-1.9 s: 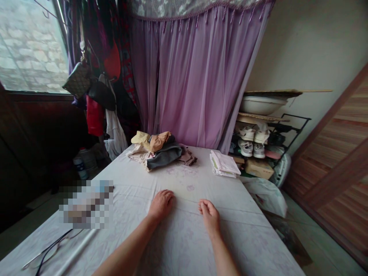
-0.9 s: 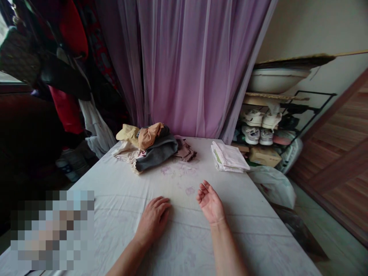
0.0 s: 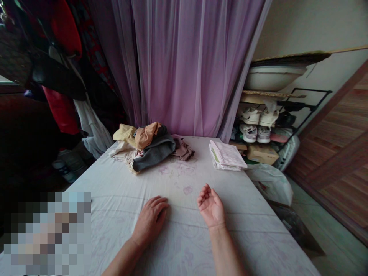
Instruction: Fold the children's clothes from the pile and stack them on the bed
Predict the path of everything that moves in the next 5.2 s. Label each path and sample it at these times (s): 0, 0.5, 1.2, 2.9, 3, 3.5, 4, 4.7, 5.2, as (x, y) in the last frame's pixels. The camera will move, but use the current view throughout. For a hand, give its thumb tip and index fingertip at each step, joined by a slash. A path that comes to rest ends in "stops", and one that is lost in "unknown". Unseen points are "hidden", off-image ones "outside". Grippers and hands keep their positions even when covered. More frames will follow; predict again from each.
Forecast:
tan pleated skirt: (146, 135) (146, 135) (150, 133) (178, 168) (178, 169) (178, 174) (168, 149) (185, 192) (184, 194)
dark gray pants with cream cuffs: (155, 154) (155, 154) (155, 154) (158, 164) (158, 164) (174, 142) (187, 157) (167, 166) (166, 160)
left hand: (165, 210)/(170, 206) (151, 181)/(153, 173) (152, 149)/(150, 145) (184, 185)/(184, 194) (177, 181)/(177, 187) (172, 153)/(167, 155) (166, 131)/(165, 130) (157, 181)/(157, 163) (151, 156)/(154, 150)
right hand: (209, 190)/(208, 186) (212, 187)/(210, 184) (209, 185)/(207, 182) (214, 184)/(212, 181) (215, 184)/(213, 181) (215, 185)/(212, 182) (216, 184)/(213, 181) (208, 183)/(213, 176) (204, 185)/(204, 180)

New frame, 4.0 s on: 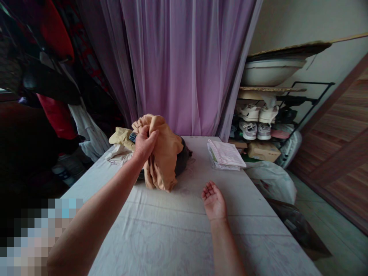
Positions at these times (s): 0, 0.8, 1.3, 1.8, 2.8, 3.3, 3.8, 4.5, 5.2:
tan pleated skirt: (162, 151) (182, 195) (181, 196) (179, 196) (182, 198) (175, 200) (169, 204) (169, 135) (169, 187)
dark gray pants with cream cuffs: (181, 159) (163, 169) (162, 162) (163, 156) (165, 145) stops
left hand: (158, 134)/(158, 132) (154, 184)/(153, 165) (147, 158)/(150, 153) unknown
right hand: (213, 186)/(210, 183) (204, 185)/(210, 177) (201, 187)/(202, 182) (201, 187)/(202, 183) (208, 191)/(205, 192) (194, 169)/(190, 159) (188, 181)/(187, 178) (198, 112)/(196, 112) (198, 139)/(196, 136)

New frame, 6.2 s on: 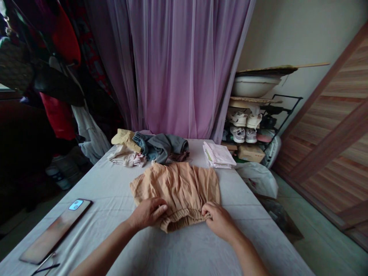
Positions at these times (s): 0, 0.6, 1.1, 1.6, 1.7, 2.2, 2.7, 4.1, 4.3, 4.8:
tan pleated skirt: (179, 192) (181, 195) (181, 195) (183, 195) (182, 194) (180, 195) (171, 199) (174, 201) stops
left hand: (167, 207)/(168, 210) (179, 208)/(177, 192) (207, 208)/(203, 190) (206, 209)/(203, 191) (207, 206)/(202, 188) (206, 203)/(204, 192) (183, 178)/(184, 171) (183, 186)/(185, 180) (182, 188)/(181, 177) (181, 186)/(180, 176)
right hand: (213, 220)/(204, 217) (221, 188)/(221, 187) (219, 184)/(218, 187) (227, 183)/(224, 184) (226, 184)/(224, 185) (210, 179)/(207, 178) (187, 186)/(182, 186) (189, 190)/(186, 185) (187, 181)/(183, 175) (183, 180)/(182, 174)

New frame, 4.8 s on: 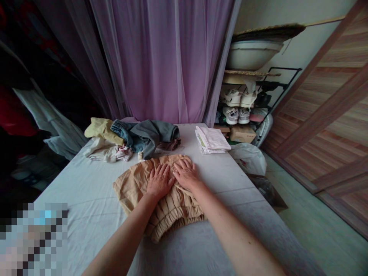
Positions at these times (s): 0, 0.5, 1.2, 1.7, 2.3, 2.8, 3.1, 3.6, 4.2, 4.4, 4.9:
tan pleated skirt: (164, 195) (160, 194) (174, 195) (179, 190) (187, 188) (187, 188) (187, 189) (184, 189) (182, 188) (182, 201) (177, 190)
left hand: (172, 178)/(170, 167) (127, 191)/(117, 183) (135, 218)/(148, 201) (128, 194)/(133, 191) (170, 161)/(168, 160) (184, 190)/(180, 173) (184, 190)/(181, 175) (179, 234)/(185, 196) (184, 215)/(191, 207) (178, 228)/(183, 221) (160, 183)/(157, 179)
right hand: (174, 172)/(173, 164) (188, 190)/(191, 176) (202, 188)/(195, 171) (166, 215)/(165, 223) (188, 193)/(187, 186) (188, 193)/(187, 186) (217, 180)/(212, 175) (215, 196)/(205, 186) (224, 208)/(213, 210) (224, 212)/(217, 217) (186, 163)/(186, 159)

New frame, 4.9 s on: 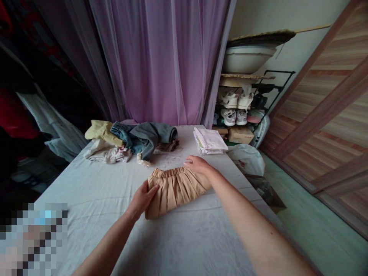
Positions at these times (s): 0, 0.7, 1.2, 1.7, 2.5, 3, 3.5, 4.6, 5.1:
tan pleated skirt: (176, 189) (175, 187) (172, 189) (175, 188) (177, 178) (178, 184) (179, 183) (174, 185) (170, 187)
left hand: (159, 183)/(156, 179) (176, 194)/(175, 178) (157, 186)/(153, 174) (155, 187)/(156, 180) (152, 200)/(159, 199) (174, 189)/(168, 183) (138, 191)/(134, 185) (181, 159)/(185, 161) (172, 162)/(173, 164)
right hand: (185, 163)/(185, 160) (179, 182)/(175, 172) (189, 172)/(187, 162) (190, 172)/(189, 170) (214, 198)/(204, 194) (188, 175)/(191, 164) (221, 169)/(218, 170) (189, 168)/(187, 160) (180, 172)/(176, 171)

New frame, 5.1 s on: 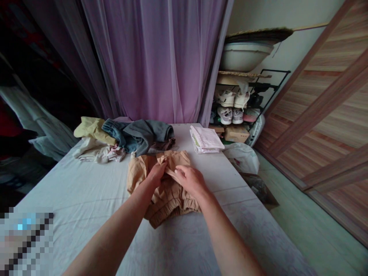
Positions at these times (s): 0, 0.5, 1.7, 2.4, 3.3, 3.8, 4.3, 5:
right hand: (175, 173)/(172, 171) (176, 189)/(177, 178) (183, 162)/(179, 156) (177, 169)/(177, 162) (161, 176)/(158, 171) (152, 188)/(152, 179) (177, 160)/(171, 161) (158, 162)/(155, 159)

